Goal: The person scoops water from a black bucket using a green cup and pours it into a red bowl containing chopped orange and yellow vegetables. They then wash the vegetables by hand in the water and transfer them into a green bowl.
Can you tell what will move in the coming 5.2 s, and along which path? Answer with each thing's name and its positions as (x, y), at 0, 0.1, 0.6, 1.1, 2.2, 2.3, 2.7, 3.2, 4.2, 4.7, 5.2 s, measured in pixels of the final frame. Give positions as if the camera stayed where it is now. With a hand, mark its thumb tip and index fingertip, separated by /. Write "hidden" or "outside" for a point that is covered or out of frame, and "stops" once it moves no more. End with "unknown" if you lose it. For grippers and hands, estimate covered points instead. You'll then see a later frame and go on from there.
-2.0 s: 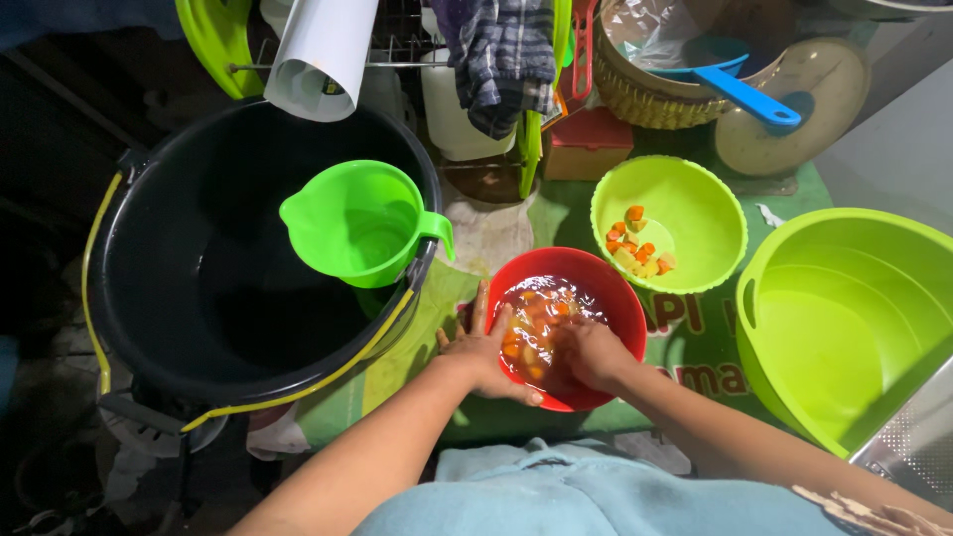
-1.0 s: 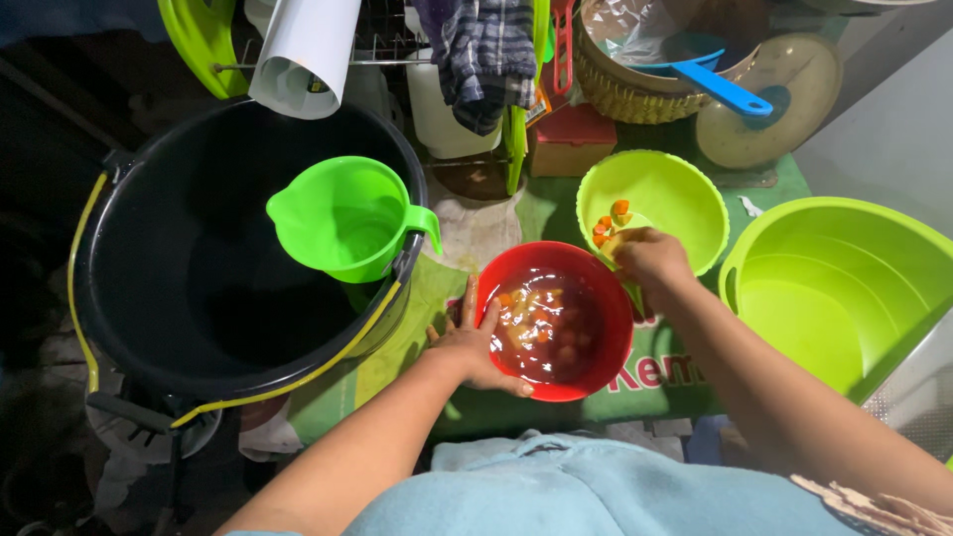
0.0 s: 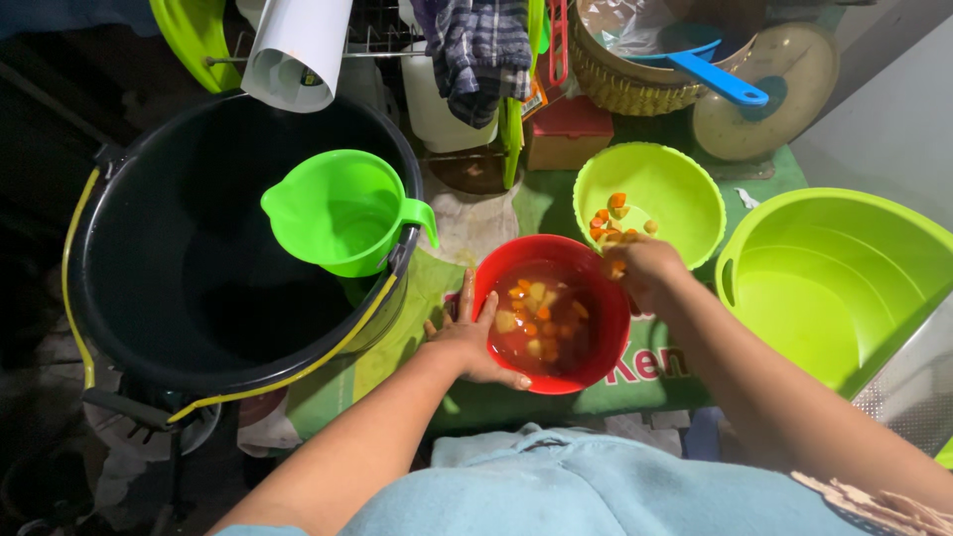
chopped orange and yellow vegetables: (616, 259) (629, 249) (645, 244) (530, 314) (534, 313) (534, 312) (536, 317) (556, 298) (536, 318) (537, 311) (535, 310)
right hand: (605, 252)/(602, 245) (622, 241)/(623, 228) (643, 256)/(644, 242) (548, 340)/(545, 309) (546, 331)/(549, 323) (553, 314)/(556, 290) (542, 345)/(544, 335) (561, 295)/(562, 284) (552, 336)/(550, 316) (563, 310)/(569, 299) (562, 337)/(556, 318)

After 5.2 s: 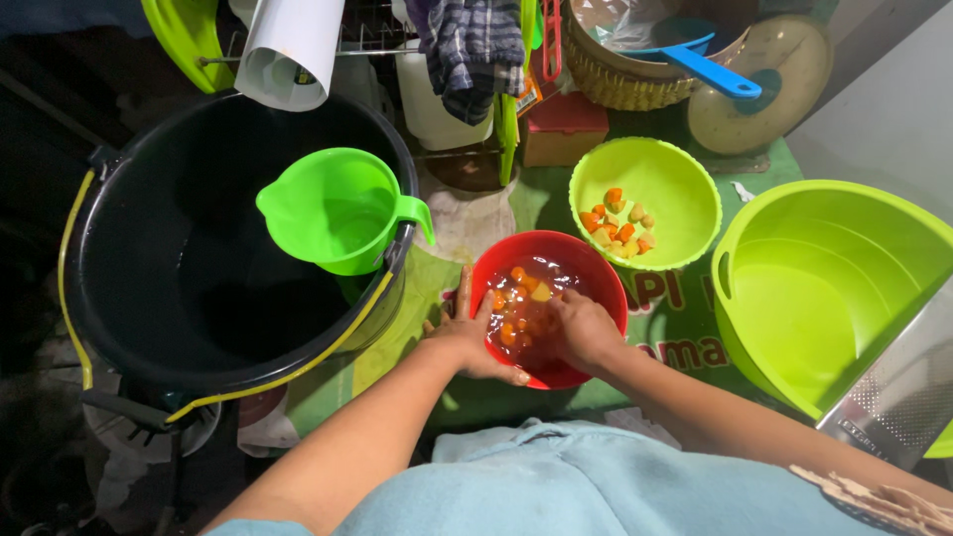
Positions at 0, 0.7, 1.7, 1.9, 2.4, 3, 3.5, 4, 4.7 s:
chopped orange and yellow vegetables: (533, 310) (627, 242) (533, 310) (526, 309) (540, 313) (622, 234) (529, 305) (527, 308) (538, 312)
right hand: (561, 336)/(555, 317) (621, 239)/(632, 228) (548, 317)/(553, 293) (556, 316)/(545, 296) (550, 316)/(542, 306) (610, 227)/(616, 220) (569, 303)/(565, 287) (550, 312)/(539, 276) (560, 316)/(547, 292)

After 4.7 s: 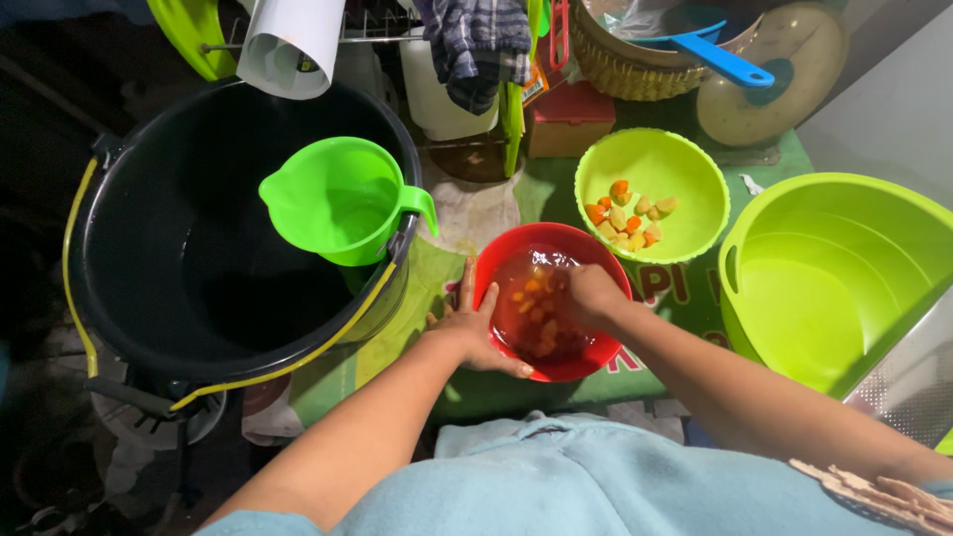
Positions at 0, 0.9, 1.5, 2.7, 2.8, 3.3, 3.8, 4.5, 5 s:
chopped orange and yellow vegetables: (542, 304) (538, 303) (631, 221) (533, 307) (532, 307) (548, 302) (635, 226) (543, 303) (536, 296)
right hand: (565, 309)/(552, 284) (566, 295)/(552, 283) (626, 225)/(630, 210) (549, 330)/(537, 296) (559, 323)/(542, 300) (553, 297)/(555, 283) (631, 222)/(638, 208) (566, 328)/(541, 308) (564, 326)/(546, 284)

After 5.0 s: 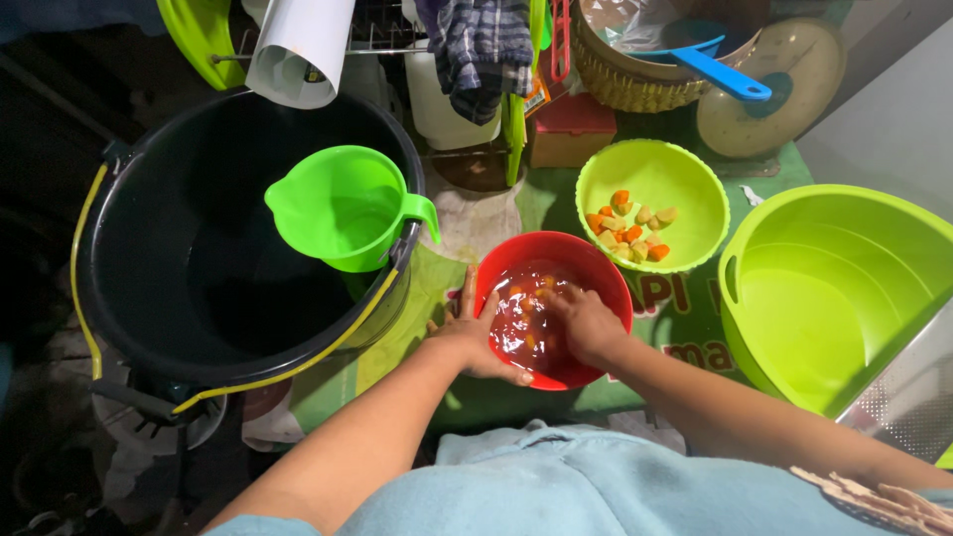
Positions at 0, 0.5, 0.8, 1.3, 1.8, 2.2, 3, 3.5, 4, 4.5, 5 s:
chopped orange and yellow vegetables: (536, 305) (538, 312) (592, 266) (524, 315) (524, 311) (541, 309) (540, 307) (635, 230) (637, 230) (523, 305) (544, 310)
right hand: (564, 335)/(545, 293) (559, 318)/(550, 305) (596, 280)/(575, 268) (603, 267)/(587, 240) (551, 335)/(534, 322) (556, 300)/(554, 280) (562, 309)/(553, 294) (636, 236)/(632, 215) (640, 244)/(636, 217) (541, 344)/(514, 314) (559, 304)/(552, 287)

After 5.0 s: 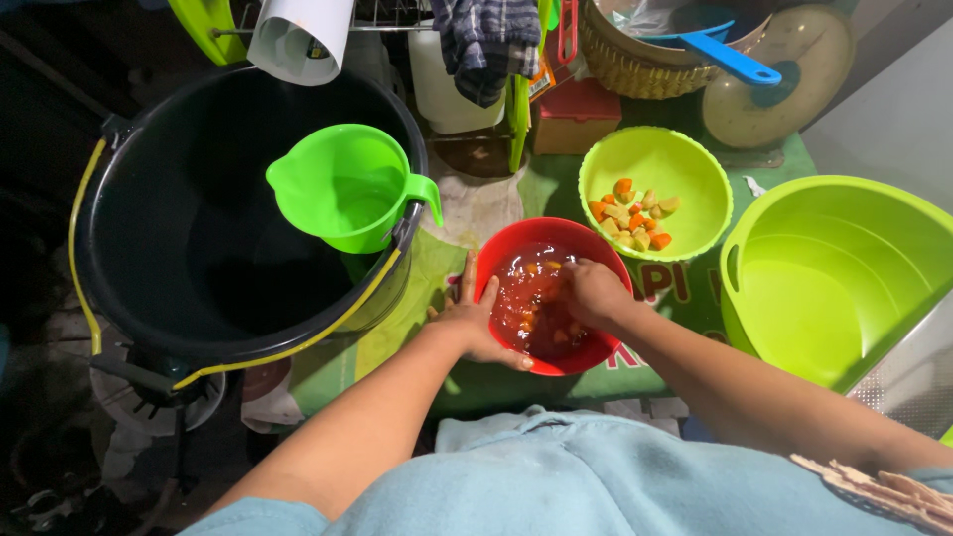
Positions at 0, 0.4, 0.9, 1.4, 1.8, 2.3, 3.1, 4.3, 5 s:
chopped orange and yellow vegetables: (548, 295) (547, 300) (565, 284) (611, 236) (656, 212) (539, 289) (553, 296) (635, 226) (654, 225)
right hand: (563, 290)/(557, 273) (545, 333)/(533, 332) (574, 280)/(564, 260) (606, 248)/(597, 228) (656, 223)/(663, 197) (598, 257)/(595, 238) (562, 311)/(557, 310) (630, 234)/(624, 225) (669, 232)/(660, 209)

